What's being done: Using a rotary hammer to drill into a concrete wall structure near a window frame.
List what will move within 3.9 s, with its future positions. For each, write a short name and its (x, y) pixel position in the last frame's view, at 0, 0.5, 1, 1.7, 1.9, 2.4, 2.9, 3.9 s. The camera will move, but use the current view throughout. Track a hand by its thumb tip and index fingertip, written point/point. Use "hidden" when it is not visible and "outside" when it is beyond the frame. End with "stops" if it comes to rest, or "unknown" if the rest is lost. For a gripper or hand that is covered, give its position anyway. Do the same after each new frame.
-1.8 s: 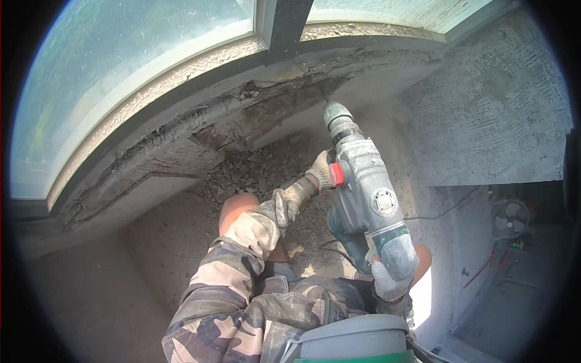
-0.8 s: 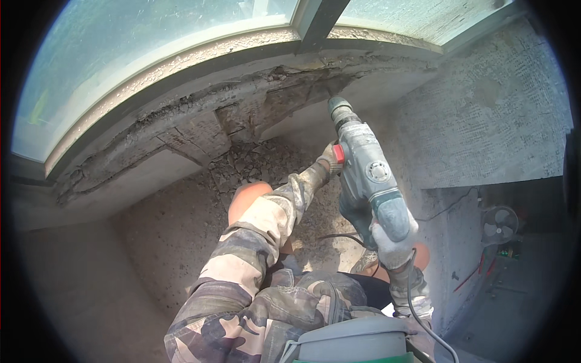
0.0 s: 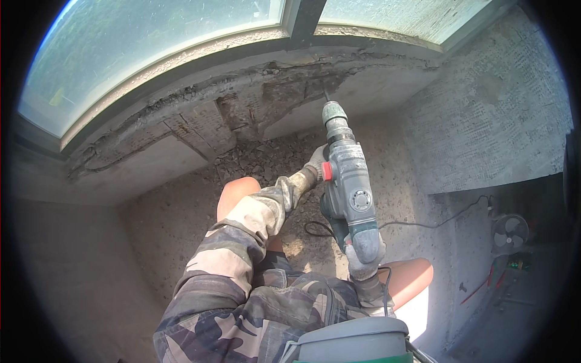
gray and green rotary hammer: (350, 186) (338, 177) (344, 175) (372, 149) (366, 165) (357, 179) (370, 169) (380, 154)
left hand: (339, 151)/(343, 149) (331, 141)/(339, 142) (332, 139)/(341, 140) (352, 146)/(348, 142) (344, 151)/(340, 146) (333, 145)/(342, 146) (359, 152)/(352, 144) (351, 142)/(344, 143)
right hand: (346, 244)/(358, 235) (328, 237)/(340, 224) (339, 235)/(351, 221) (395, 199)/(393, 189) (378, 219)/(379, 208) (362, 230)/(370, 219) (387, 223)/(386, 213) (415, 193)/(413, 188)

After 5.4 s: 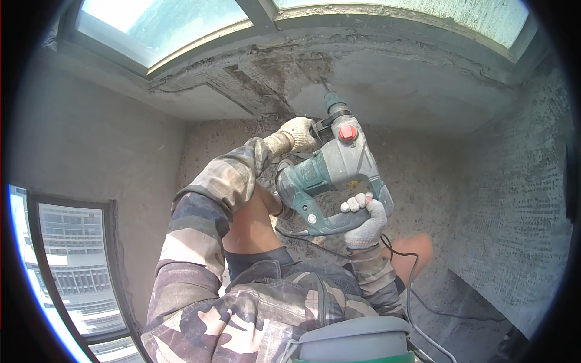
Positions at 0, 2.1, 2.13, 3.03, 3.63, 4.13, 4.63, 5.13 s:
gray and green rotary hammer: (345, 162) (354, 147) (354, 148) (345, 148) (344, 153) (353, 149) (349, 145) (351, 141)
left hand: (315, 146)/(314, 137) (327, 143)/(321, 138) (327, 143)/(323, 136) (324, 142)/(319, 136) (323, 144)/(317, 138) (328, 137)/(321, 133) (320, 140)/(314, 136) (322, 133)/(314, 130)
right hand: (370, 204)/(371, 201) (388, 178)/(389, 175) (387, 179)/(388, 176) (373, 184)/(370, 183) (369, 184)/(367, 185) (385, 173)/(384, 171) (382, 174)/(383, 172) (385, 165)/(384, 164)

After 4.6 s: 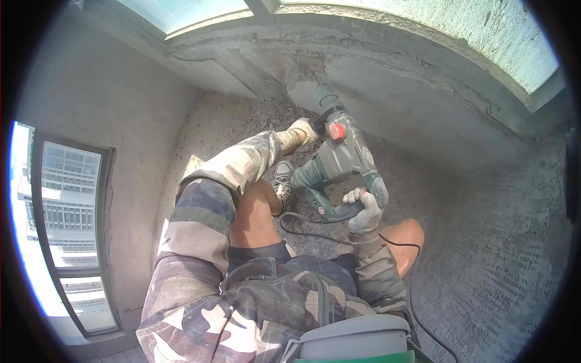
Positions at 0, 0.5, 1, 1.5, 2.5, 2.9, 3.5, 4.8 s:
gray and green rotary hammer: (343, 154) (346, 152) (355, 166) (347, 144) (360, 152) (354, 152) (349, 162) (346, 139)
left hand: (319, 139)/(316, 133) (322, 133)/(316, 128) (334, 151)/(332, 143) (330, 130)/(330, 123) (330, 135)/(333, 128) (332, 140)/(328, 131) (328, 144)/(327, 137) (322, 129)/(317, 124)
right hand: (363, 195)/(364, 193) (368, 187)/(368, 186) (376, 212)/(375, 208) (356, 191)/(355, 187) (386, 191)/(386, 173) (373, 191)/(374, 183) (366, 215)/(365, 210) (376, 180)/(375, 178)

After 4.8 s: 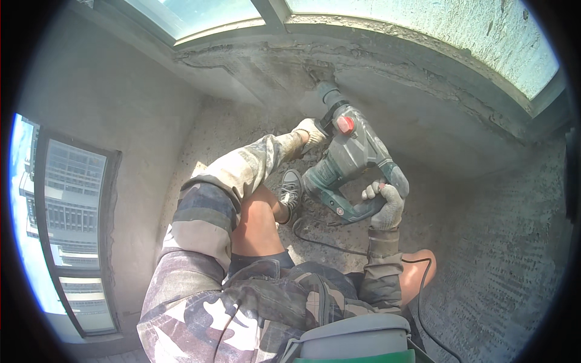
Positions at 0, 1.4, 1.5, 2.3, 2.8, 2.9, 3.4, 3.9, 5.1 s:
gray and green rotary hammer: (354, 150) (335, 161) (340, 152) (348, 183) (326, 178) (327, 175) (328, 164) (336, 164) (355, 154)
left hand: (330, 140)/(325, 135) (320, 136)/(317, 126) (324, 128)/(318, 123) (334, 156)/(331, 146) (314, 150)/(313, 136) (313, 147)/(311, 134) (312, 140)/(311, 129) (315, 140)/(311, 127) (341, 136)/(335, 132)
right hand: (383, 189)/(383, 187) (339, 205)/(343, 196) (351, 195)/(354, 185) (350, 234)/(356, 224) (315, 234)/(321, 223) (316, 229)/(322, 219) (323, 218)/(326, 206) (336, 218)/(341, 207) (370, 200)/(371, 200)

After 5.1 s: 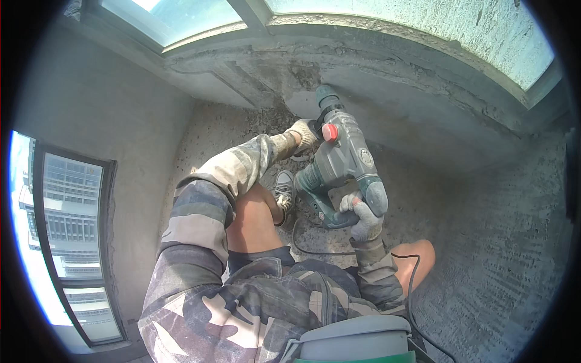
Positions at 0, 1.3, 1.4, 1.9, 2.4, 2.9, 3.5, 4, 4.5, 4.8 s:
gray and green rotary hammer: (343, 155) (337, 149) (337, 161) (341, 149) (333, 145) (336, 153) (326, 147) (334, 147) (326, 138) (332, 140)
left hand: (329, 137)/(324, 133) (320, 134)/(314, 134) (322, 141)/(318, 140) (329, 140)/(325, 136) (317, 142)/(318, 133) (319, 143)/(314, 140) (290, 146)/(300, 137) (320, 122)/(322, 127) (313, 129)/(312, 125) (316, 138)/(313, 134)
right hand: (358, 202)/(359, 202) (356, 195)/(356, 193) (348, 210)/(348, 208) (353, 193)/(349, 193) (346, 188)/(343, 188) (350, 201)/(350, 198) (337, 189)/(334, 189) (336, 200)/(334, 200) (321, 184)/(325, 177) (348, 181)/(345, 179)

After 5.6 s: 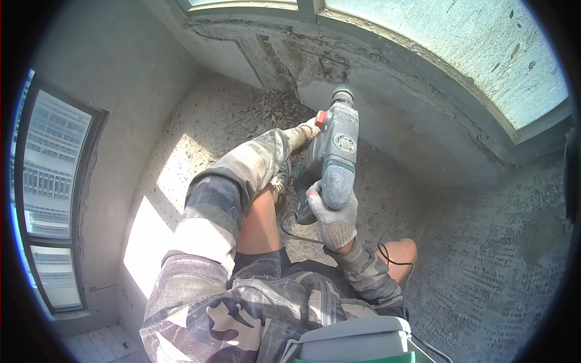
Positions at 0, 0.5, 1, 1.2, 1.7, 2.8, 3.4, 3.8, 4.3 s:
gray and green rotary hammer: (336, 148) (354, 160) (345, 154) (334, 156) (323, 173) (328, 174) (333, 173) (325, 166) (324, 169)
left hand: (326, 139)/(330, 134) (338, 155)/(342, 146) (342, 152)/(347, 144) (344, 137)/(352, 141) (341, 152)/(350, 155) (336, 142)/(340, 146) (327, 144)/(325, 141) (333, 139)/(339, 141) (333, 136)/(340, 138)
right hand: (311, 196)/(319, 186) (356, 205)/(356, 202) (320, 192)/(325, 187) (291, 188)/(303, 185) (273, 204)/(289, 202) (296, 213)/(309, 207) (330, 211)/(332, 210) (292, 199)/(301, 195) (291, 199)/(298, 196)

